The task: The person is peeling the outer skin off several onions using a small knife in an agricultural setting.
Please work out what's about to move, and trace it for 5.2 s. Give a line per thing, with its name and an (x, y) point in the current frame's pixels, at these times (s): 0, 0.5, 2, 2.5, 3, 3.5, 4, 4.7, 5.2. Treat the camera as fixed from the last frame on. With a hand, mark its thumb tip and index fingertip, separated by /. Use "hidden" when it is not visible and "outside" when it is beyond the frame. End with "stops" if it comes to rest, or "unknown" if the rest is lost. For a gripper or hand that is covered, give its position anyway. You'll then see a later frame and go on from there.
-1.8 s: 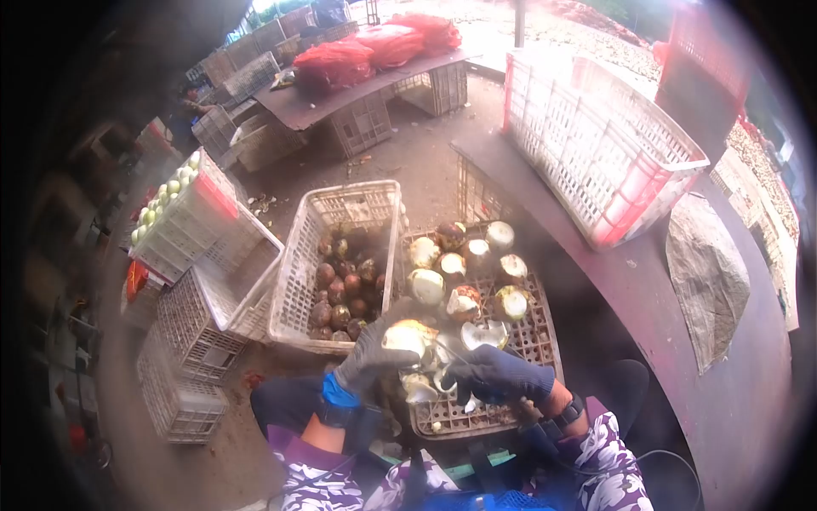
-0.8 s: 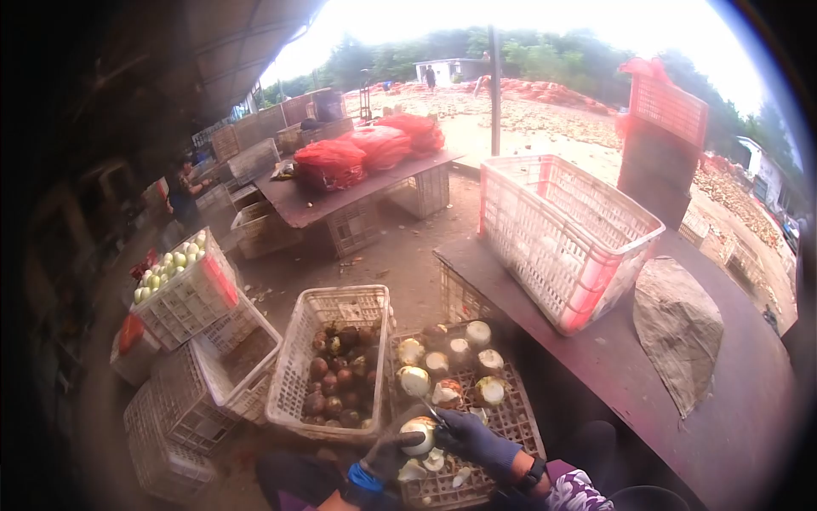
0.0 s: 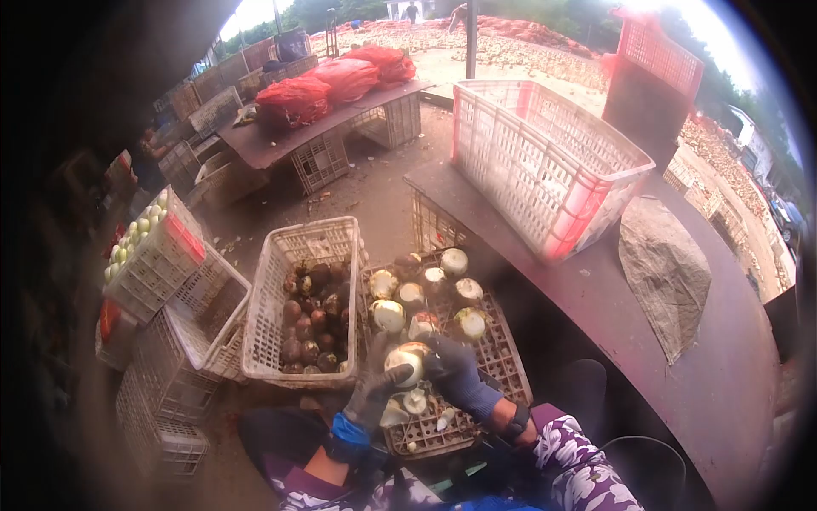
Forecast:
small knife: (422, 342) (435, 337) (403, 375) (414, 354) (421, 346) (486, 300) (454, 358) (536, 292) (493, 302)
small yellowish onion: (407, 364) (403, 348) (365, 342) (393, 356) (398, 359) (379, 351) (420, 278) hidden hidden
left hand: (410, 370)/(399, 336) (420, 354)/(392, 322) (360, 342)/(362, 324) (404, 364)/(394, 335) (413, 373)/(396, 337) (362, 349)/(383, 331) (391, 261)/(424, 269) (450, 296)/(436, 271) (441, 325)/(432, 308)
right hand: (424, 357)/(422, 337) (419, 361)/(424, 332) (417, 390)/(410, 368) (409, 378)/(408, 338) (417, 374)/(415, 336) (459, 322)/(451, 311) (461, 376)/(468, 376) (518, 306)/(507, 307) (479, 321)/(475, 323)

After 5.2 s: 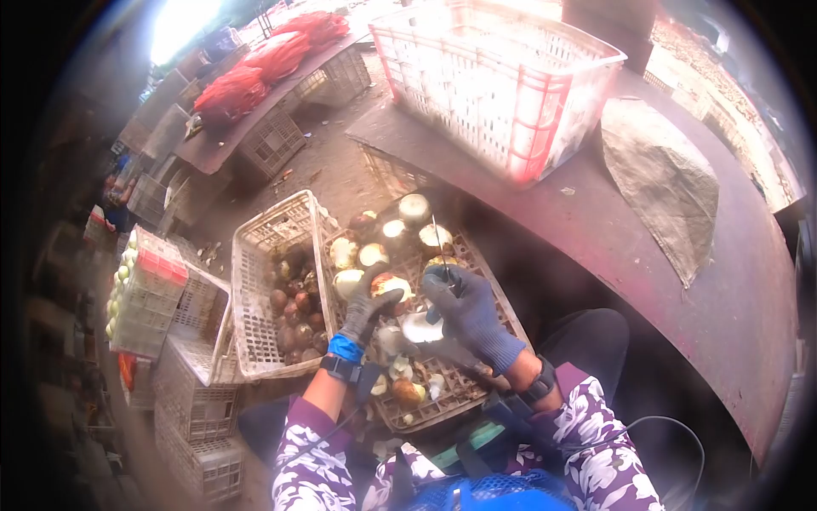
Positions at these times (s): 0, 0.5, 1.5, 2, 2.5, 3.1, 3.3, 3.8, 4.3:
small knife: (442, 255) (377, 324) (356, 345) (350, 344) (364, 340) (362, 344) (364, 354) (351, 345) (357, 330)
large reddish-brown and white onion: (391, 291) (346, 321) (315, 332) (317, 334) (327, 335) (331, 347) (330, 352) (322, 347) (352, 358)
left hand: (400, 290)/(391, 270) (312, 326)/(347, 301) (271, 336)/(312, 312) (275, 340)/(312, 314) (292, 337)/(323, 314) (300, 342)/(332, 323) (297, 344)/(330, 327) (288, 340)/(320, 323) (331, 350)/(354, 335)
right hand: (427, 284)/(427, 286) (385, 344)/(378, 330) (378, 362)/(373, 345) (376, 364)/(377, 351) (381, 358)/(379, 353) (381, 369)/(378, 371) (390, 376)/(385, 378) (362, 363)/(361, 351) (371, 356)/(357, 328)

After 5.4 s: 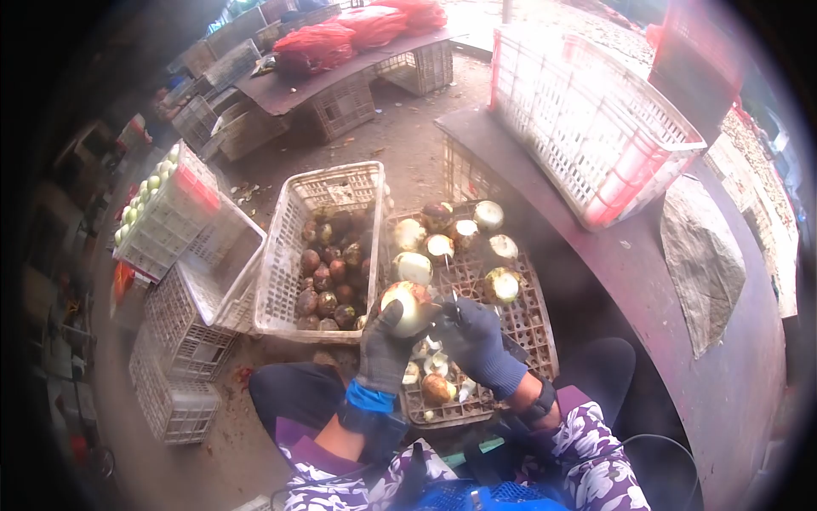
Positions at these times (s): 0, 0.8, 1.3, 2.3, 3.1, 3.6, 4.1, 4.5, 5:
small knife: (452, 287) (417, 317) (409, 325) (426, 320) (431, 294) (474, 294) (449, 304) (411, 333) (425, 318)
large reddish-brown and white onion: (406, 309) (371, 298) (377, 294) (390, 305) (413, 320) (408, 319) (389, 315) (384, 313) (406, 327)
left hand: (393, 306)/(408, 290) (332, 298)/(366, 280) (340, 300)/(382, 284) (365, 307)/(389, 291) (394, 323)/(411, 306) (397, 321)/(411, 301) (360, 307)/(391, 299) (351, 304)/(386, 292) (389, 318)/(404, 301)
right hand: (437, 325)/(439, 313) (427, 350)/(431, 318) (423, 349)/(433, 324) (427, 348)/(429, 352) (434, 334)/(435, 292) (448, 329)/(439, 310) (454, 324)/(454, 291) (422, 358)/(429, 317) (438, 349)/(445, 331)

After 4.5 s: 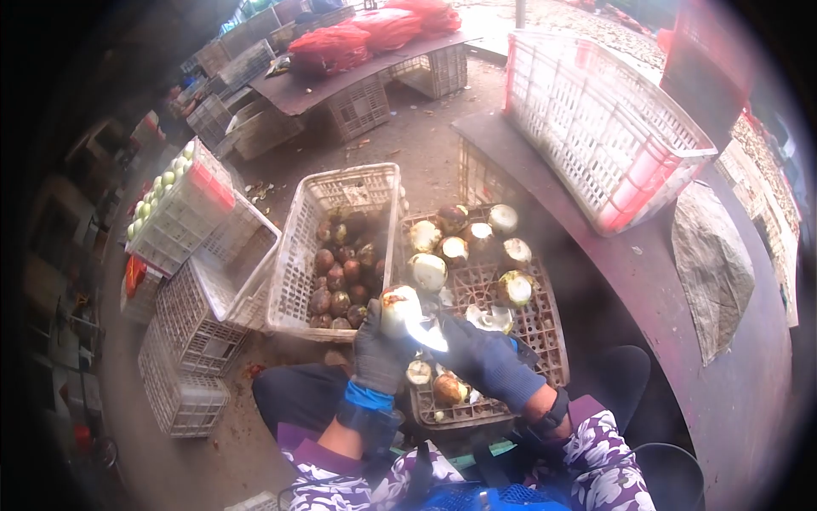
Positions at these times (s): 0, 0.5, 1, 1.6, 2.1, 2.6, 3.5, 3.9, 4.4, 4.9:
small knife: (425, 332) (439, 318) (442, 306) (462, 294) (438, 331) (436, 337) (445, 333) (437, 347) (451, 307) (445, 310)
large reddish-brown and white onion: (400, 312) (421, 326) (421, 320) (436, 329) (402, 313) (405, 314) (414, 321) (411, 323) (403, 316) (432, 341)
left hand: (367, 302)/(401, 292) (404, 317)/(419, 300) (401, 312)/(417, 298) (420, 324)/(427, 305) (378, 312)/(399, 293) (383, 312)/(402, 294) (406, 319)/(406, 295) (401, 318)/(408, 298) (387, 311)/(401, 295) (429, 334)/(431, 313)
right hand: (436, 357)/(443, 317) (451, 348)/(458, 332) (445, 339)/(449, 302) (469, 321)/(470, 301) (451, 355)/(458, 334) (450, 357)/(459, 340) (455, 353)/(463, 348) (451, 361)/(448, 365) (459, 342)/(460, 327) (456, 342)/(454, 319)

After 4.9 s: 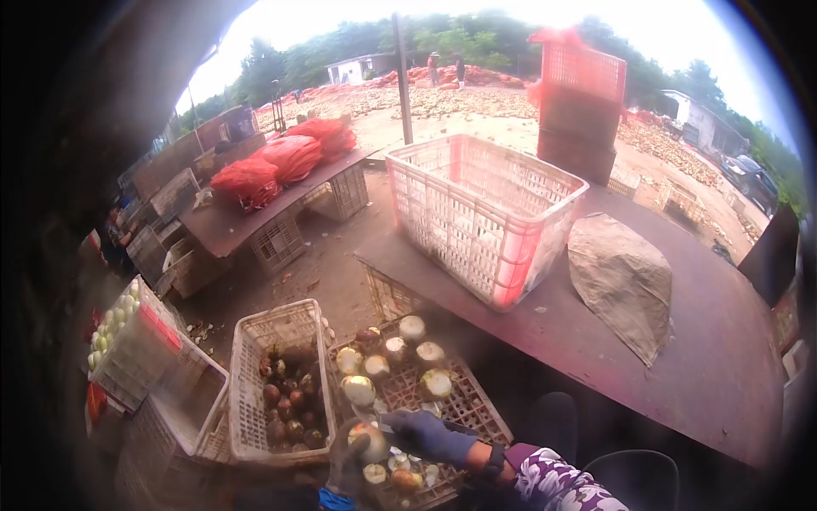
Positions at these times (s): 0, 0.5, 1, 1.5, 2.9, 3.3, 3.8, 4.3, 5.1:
small knife: (371, 416) (384, 408) (439, 350) (373, 439) (378, 431) (372, 414) (403, 375) (374, 415) (369, 430)
large reddish-brown and white onion: (368, 442) (366, 429) (353, 428) (342, 427) (341, 433) (355, 433) (356, 436) (346, 434) (359, 436)
left hand: (362, 437)/(362, 421) (342, 425)/(364, 415) (322, 421)/(351, 409) (317, 424)/(338, 408) (327, 424)/(334, 409) (350, 426)/(347, 410) (346, 433)/(349, 407) (335, 427)/(334, 406) (365, 433)/(344, 405)
right hand: (387, 439)/(381, 422) (383, 426)/(382, 419) (416, 382)/(411, 373) (393, 449)/(398, 439) (385, 453)/(384, 455) (376, 432)/(378, 419) (401, 402)/(400, 399) (383, 435)/(393, 429) (383, 438)/(382, 425)

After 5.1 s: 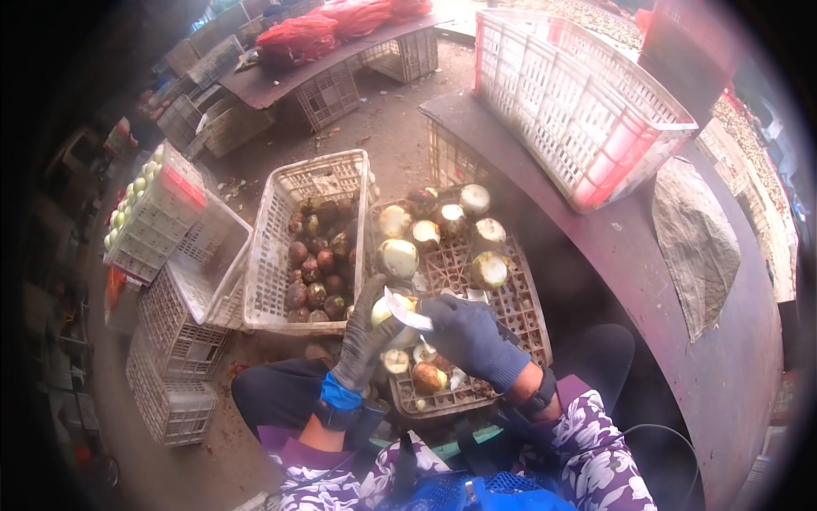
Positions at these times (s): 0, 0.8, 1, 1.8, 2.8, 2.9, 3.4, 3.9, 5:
small knife: (408, 314) (470, 259) (442, 290) (468, 265) (446, 276) (446, 274) (460, 277) (426, 319) (416, 336)
large reddish-brown and white onion: (394, 321) (377, 317) (366, 309) (414, 319) (394, 296) (400, 295) (419, 299) (381, 306) (375, 317)
left hand: (405, 319)/(382, 277) (364, 331)/(351, 261) (379, 328)/(320, 258) (450, 360)/(377, 272) (351, 285)/(400, 278) (358, 283)/(406, 278) (411, 311)/(407, 271) (351, 312)/(377, 281) (384, 332)/(366, 281)
right hand: (424, 328)/(426, 312) (451, 291)/(451, 295) (430, 315)/(425, 323) (442, 292)/(430, 281) (447, 308)/(453, 285) (446, 307)/(449, 284) (444, 293)/(432, 303) (435, 344)/(435, 340) (430, 349)/(437, 337)

